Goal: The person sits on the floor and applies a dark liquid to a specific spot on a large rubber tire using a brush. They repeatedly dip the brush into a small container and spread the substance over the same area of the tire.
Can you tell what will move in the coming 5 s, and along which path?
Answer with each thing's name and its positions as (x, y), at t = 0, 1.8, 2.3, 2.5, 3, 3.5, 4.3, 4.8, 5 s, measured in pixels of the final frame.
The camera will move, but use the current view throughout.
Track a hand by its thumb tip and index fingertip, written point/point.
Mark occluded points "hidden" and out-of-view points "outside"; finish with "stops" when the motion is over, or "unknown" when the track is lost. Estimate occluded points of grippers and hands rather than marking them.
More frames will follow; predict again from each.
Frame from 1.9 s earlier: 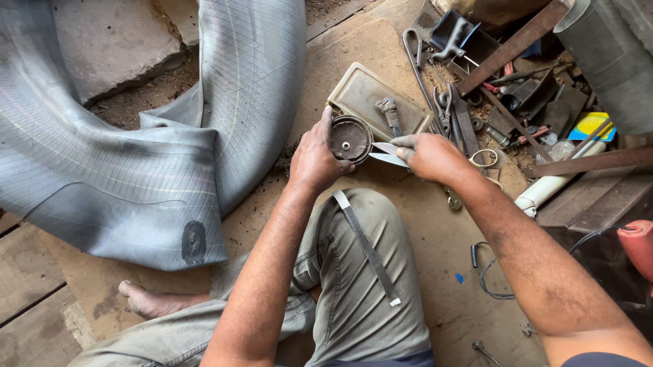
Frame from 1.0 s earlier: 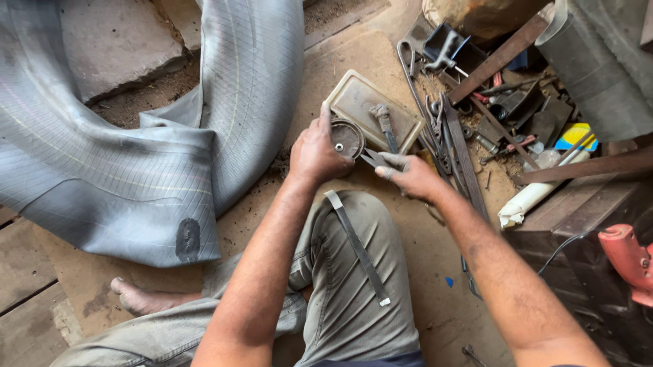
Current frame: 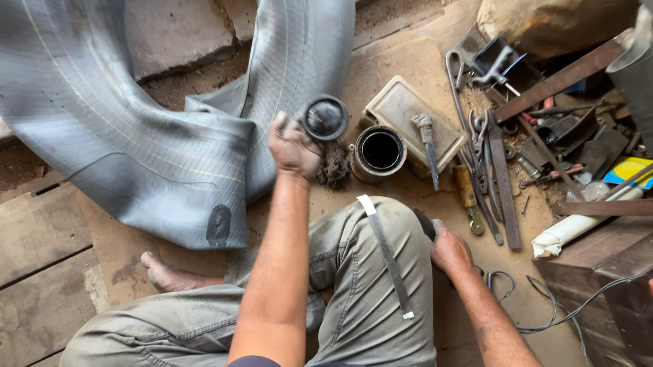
round black can lid: (324, 118) (297, 98) stops
small gray brush: (428, 148) (428, 148) (428, 148) (428, 148) (458, 150) (436, 149) (397, 146) (413, 158) (418, 158)
metal scissors: (428, 228) (467, 281) stops
right hand: (422, 236)/(434, 223) (430, 194)/(440, 185) (449, 202)/(459, 190) (446, 191)/(458, 179) (464, 178)/(472, 173) unknown

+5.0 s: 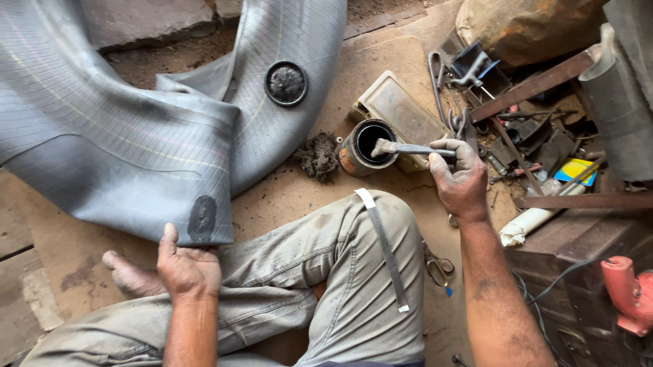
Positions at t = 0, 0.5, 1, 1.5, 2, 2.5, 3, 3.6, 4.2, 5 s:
rusty tin can: (368, 149) (368, 149) (368, 149) (368, 149) (368, 149) (368, 149) (368, 149) (368, 149) (375, 147) (294, 183)
small gray brush: (412, 149) (391, 136) (435, 153) (457, 196) (478, 218) (400, 203) (394, 212) (411, 192) (426, 171) (316, 243)
left hand: (167, 226)/(182, 208) (165, 228)/(183, 210) (165, 229)/(181, 212) (165, 231)/(182, 214) (165, 231)/(182, 214) (162, 235)/(181, 217) (161, 237)/(181, 218) (187, 238)/(198, 235) (373, 183)/(336, 117) (318, 205)/(253, 144)
right hand: (431, 155)/(433, 146) (383, 142)/(386, 134) (464, 128)/(463, 128) (498, 133)/(490, 135) (521, 134)/(514, 133) (446, 153)/(442, 153) (450, 154)/(441, 157) (467, 147)/(457, 148) (463, 150)/(454, 152) (401, 142)/(394, 142)

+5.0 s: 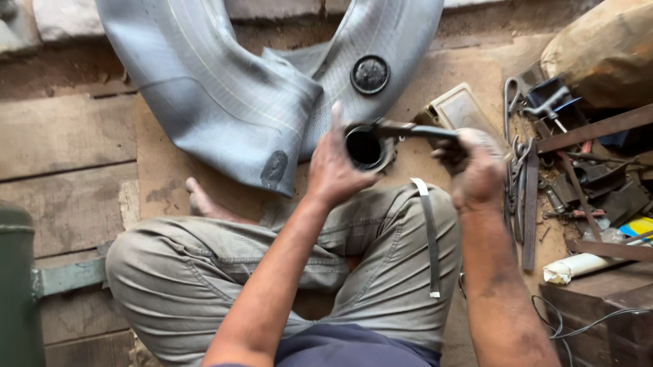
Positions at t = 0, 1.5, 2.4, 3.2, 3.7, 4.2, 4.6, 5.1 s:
rusty tin can: (362, 150) (279, 177) stops
small gray brush: (420, 131) (375, 134) (275, 154) (290, 153) (277, 140) (270, 157) (274, 151) (275, 165)
left hand: (376, 175)/(341, 106) (251, 164)/(261, 167) (240, 163)/(261, 163) (254, 167)/(256, 170) (264, 174)/(259, 179) stops
right hand: (468, 134)/(461, 133) (418, 133)/(406, 131) (276, 151)/(284, 147) (281, 157)/(283, 149) (262, 148)/(268, 144) (262, 162)/(263, 159) (269, 163)/(264, 159) (269, 173)/(265, 165)

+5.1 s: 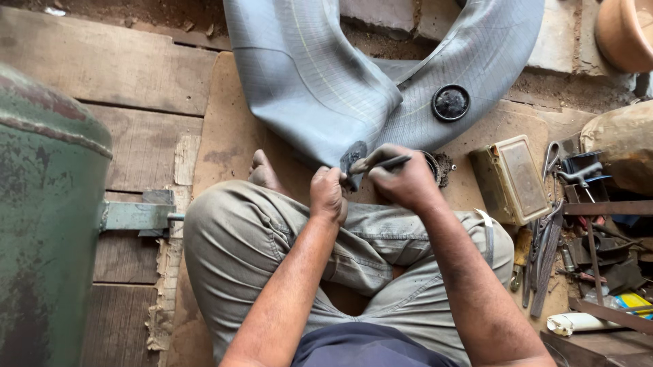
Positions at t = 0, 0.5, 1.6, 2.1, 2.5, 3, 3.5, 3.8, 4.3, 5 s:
large gray rubber inner tube: (333, 92) (336, 90) (334, 92) (329, 93) (331, 92) (333, 92) (334, 89) (343, 82) (345, 87) (337, 85)
small gray brush: (380, 164) (383, 162) (383, 158) (382, 160) (388, 147) (374, 165) (394, 157) (385, 171) (399, 159) (403, 150)
right hand: (372, 171)/(368, 162) (380, 168)/(373, 162) (381, 163)/(369, 158) (385, 166)/(369, 162) (383, 156)/(370, 151) (370, 167)/(359, 159) (386, 164)/(375, 157) (383, 176)/(374, 169) (393, 165)/(383, 158) (398, 153)/(388, 146)

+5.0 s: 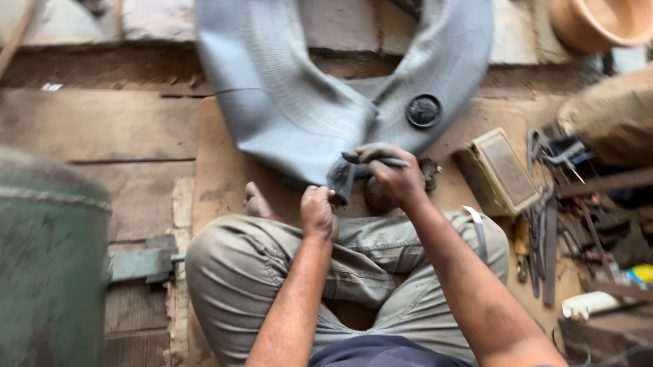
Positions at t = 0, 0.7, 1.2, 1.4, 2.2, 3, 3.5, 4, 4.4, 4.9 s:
small gray brush: (377, 160) (372, 168) (371, 167) (368, 174) (377, 166) (370, 168) (352, 185) (360, 176) (358, 182) (362, 183)
left hand: (329, 188)/(326, 191) (331, 187)/(328, 190) (314, 174)/(326, 182) (313, 173)/(325, 183) (312, 174)/(327, 175) (311, 173)/(326, 175) stops
right hand: (374, 164)/(364, 159) (366, 177)/(356, 171) (367, 174)/(356, 169) (362, 181)/(350, 175) (368, 165)/(364, 161) (364, 167)/(357, 161) (346, 188)/(337, 177) (355, 186)/(343, 174) (353, 188)/(342, 178) (358, 192)/(346, 182)

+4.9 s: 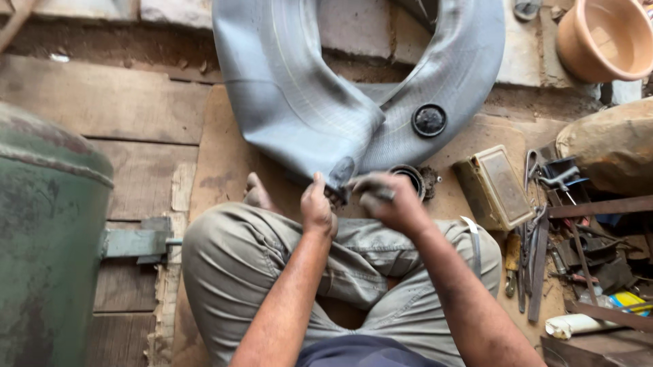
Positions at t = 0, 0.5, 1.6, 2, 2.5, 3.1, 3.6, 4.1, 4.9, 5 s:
small gray brush: (367, 189) (373, 171) (414, 168) (385, 173) (379, 176) (386, 176) (407, 174) (363, 181) stops
left hand: (314, 175)/(330, 184) (312, 177)/(326, 182) (317, 169)/(335, 168) stops
right hand: (363, 197)/(352, 187) (366, 180)/(356, 171) (399, 164)/(395, 153) (379, 168)/(374, 161) (374, 171)/(369, 166) (377, 171)/(374, 166) (414, 173)/(407, 168) (357, 181)/(359, 169) stops

